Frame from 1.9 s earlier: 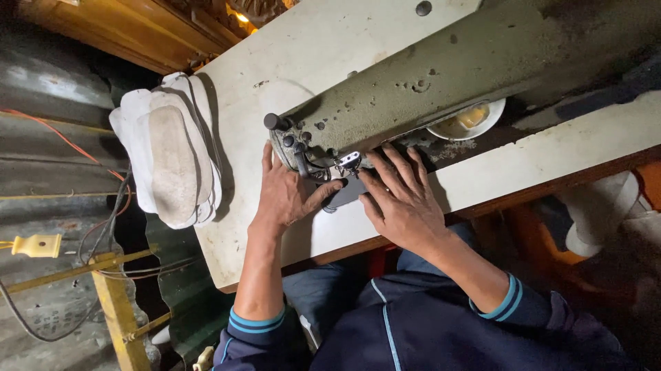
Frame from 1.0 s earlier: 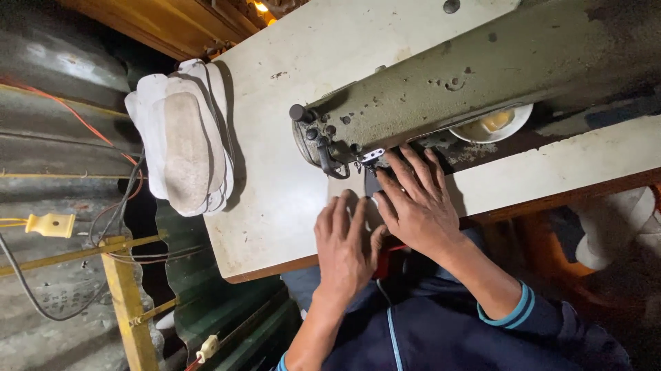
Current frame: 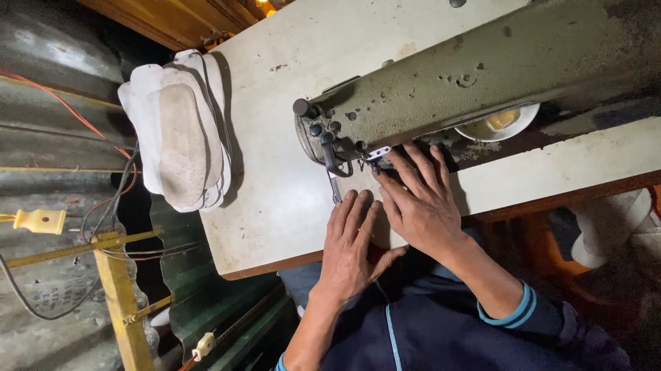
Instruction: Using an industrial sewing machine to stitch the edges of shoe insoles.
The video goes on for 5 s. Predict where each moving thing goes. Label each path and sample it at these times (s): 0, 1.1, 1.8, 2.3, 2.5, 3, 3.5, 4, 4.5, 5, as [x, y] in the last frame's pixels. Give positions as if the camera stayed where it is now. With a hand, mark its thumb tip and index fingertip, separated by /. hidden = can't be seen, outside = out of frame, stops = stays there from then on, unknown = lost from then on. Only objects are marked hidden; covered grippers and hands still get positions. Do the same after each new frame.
off-white shoe insole: [366, 206] [366, 200] [359, 192] [359, 188] [357, 184] [367, 171] [359, 160] [347, 154] [356, 142] [353, 133]
left hand: [407, 251]/[378, 203] [398, 237]/[376, 201] [395, 229]/[374, 196] [392, 226]/[373, 193] [391, 224]/[374, 192] [394, 222]/[377, 189] [390, 219]/[370, 186] [384, 213]/[354, 179] [387, 205]/[353, 176] [382, 204]/[341, 170]
right hand: [380, 188]/[376, 175] [375, 191]/[377, 174] [374, 189]/[377, 171] [378, 187]/[380, 170] [377, 192]/[376, 174] [413, 242]/[417, 212] outside outside outside [410, 196]/[400, 188]

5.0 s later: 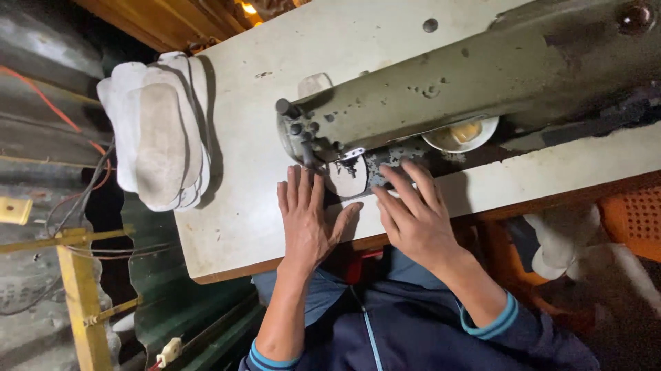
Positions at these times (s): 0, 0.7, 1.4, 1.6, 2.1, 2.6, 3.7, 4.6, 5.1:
off-white shoe insole: [333, 139] [335, 123] [317, 113] [295, 124] [285, 184] [325, 204] [333, 198] [330, 187] [330, 180]
left hand: [357, 208]/[320, 175] [339, 192]/[321, 163] [315, 159]/[310, 128] [309, 167]/[304, 139] [319, 199]/[308, 180] [355, 230]/[343, 206] [352, 249]/[336, 214] [347, 236]/[332, 210] [346, 231]/[330, 205]
right hand: [383, 199]/[374, 190] [354, 188]/[361, 177] [350, 191]/[359, 175] [350, 192]/[359, 176] [351, 190]/[360, 174] [353, 190]/[353, 177] [361, 192]/[361, 178] [356, 192]/[349, 181] [355, 192]/[347, 181]

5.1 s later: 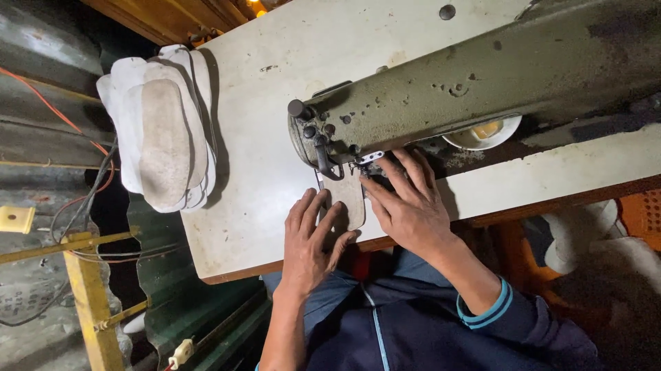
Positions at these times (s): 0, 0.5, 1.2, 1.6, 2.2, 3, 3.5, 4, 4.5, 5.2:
off-white shoe insole: [341, 179] [338, 171] [333, 154] [330, 145] [326, 137] [321, 122] [312, 122] [300, 132] [288, 168] [315, 204]
left hand: [358, 232]/[342, 205] [354, 222]/[339, 198] [353, 212]/[335, 186] [349, 210]/[330, 174] [346, 202]/[330, 167] [344, 193]/[325, 147] [341, 188]/[325, 148] [340, 186]/[320, 148] [341, 196]/[317, 167] [351, 217]/[333, 189]
right hand: [368, 192]/[359, 181] [367, 192]/[359, 181] [367, 193]/[358, 184] [366, 194]/[359, 185] [363, 195]/[358, 188] [359, 197]/[356, 182] [356, 201]/[355, 175] stops

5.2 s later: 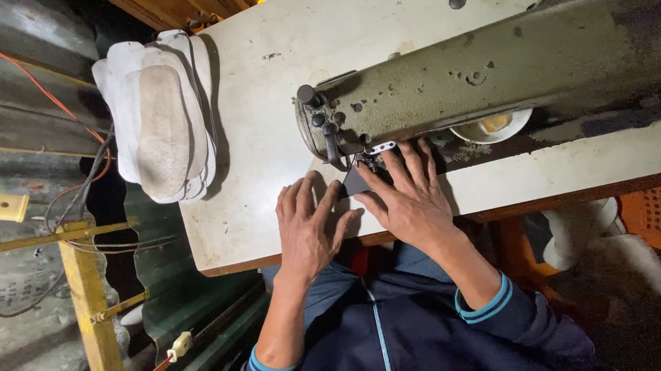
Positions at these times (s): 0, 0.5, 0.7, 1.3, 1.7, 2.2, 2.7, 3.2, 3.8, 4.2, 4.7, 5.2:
off-white shoe insole: [318, 198] [356, 208] [357, 207] [356, 202] [352, 193] [348, 182] [345, 173] [339, 163] [336, 148] [335, 134] [330, 126] [321, 120]
left hand: [355, 211]/[337, 183] [379, 236]/[362, 207] [386, 243]/[363, 206] [391, 251]/[360, 201] [380, 244]/[355, 200] [371, 235]/[350, 193] [363, 230]/[345, 187] [354, 224]/[340, 180] [345, 214]/[334, 171] [338, 203]/[331, 162] [338, 197]/[330, 165] [341, 191]/[328, 167]
right hand: [359, 199]/[363, 171] [374, 189]/[366, 174] [377, 188]/[366, 174] [383, 187]/[364, 173] [383, 189]/[366, 174] [383, 185]/[364, 171] [383, 185]/[362, 171] [384, 185]/[363, 172] [383, 185]/[362, 174] [380, 188]/[361, 176] [368, 193]/[360, 177] [366, 194]/[359, 175]

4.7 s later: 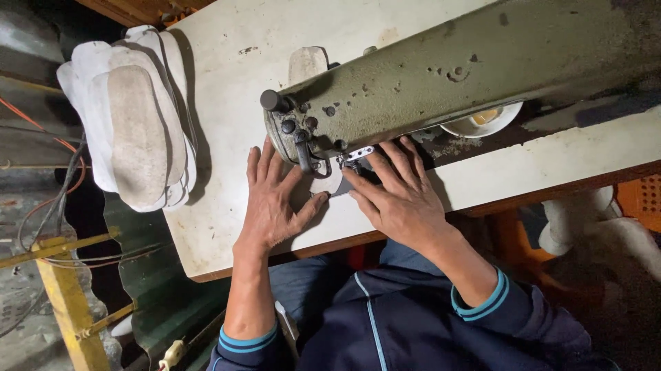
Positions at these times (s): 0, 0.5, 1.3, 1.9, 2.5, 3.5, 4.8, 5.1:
off-white shoe insole: [313, 124] [303, 117] [287, 125] [274, 144] [279, 190] [333, 202] [336, 181] [329, 175]
left hand: [325, 197]/[315, 164] [328, 191]/[313, 167] [325, 186]/[308, 164] [327, 192]/[311, 171] [351, 206]/[329, 179] [362, 239]/[349, 216] [347, 241]/[344, 223] [343, 230]/[337, 214]
right hand: [355, 194]/[346, 177] [353, 195]/[345, 175] [352, 194]/[345, 173] [349, 196]/[343, 171] [349, 197]/[342, 169] [359, 188]/[352, 170] [575, 244]/[590, 231] [580, 215]/[596, 209]

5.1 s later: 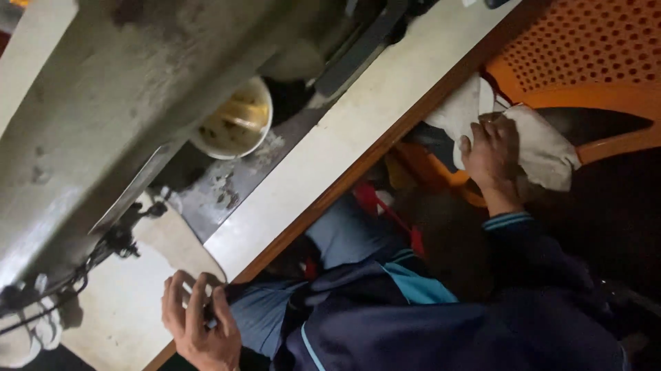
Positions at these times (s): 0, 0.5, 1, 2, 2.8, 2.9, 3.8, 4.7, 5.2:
off-white shoe insole: [170, 245] [174, 241] [173, 239] [168, 235] [158, 228] [159, 237] [76, 247] [86, 232] [78, 227]
off-white shoe insole: hidden hidden [457, 122] [462, 132] [471, 157] [461, 188] [258, 331] [221, 334] [212, 330]
left hand: [217, 287]/[201, 277] [229, 286]/[203, 276] [226, 281]/[202, 271] [210, 272]/[182, 263] [198, 265]/[173, 258] [192, 267]/[177, 263] [163, 292]/[131, 272] [158, 275]/[145, 247] [149, 272]/[137, 242]
right hand: [464, 136]/[475, 123] [463, 133]/[488, 116] [458, 121]/[473, 99] [481, 114]/[478, 110] [481, 131]/[490, 121] [477, 160]/[474, 146] [264, 334]/[249, 271] [219, 333]/[194, 294] [208, 330]/[185, 287]

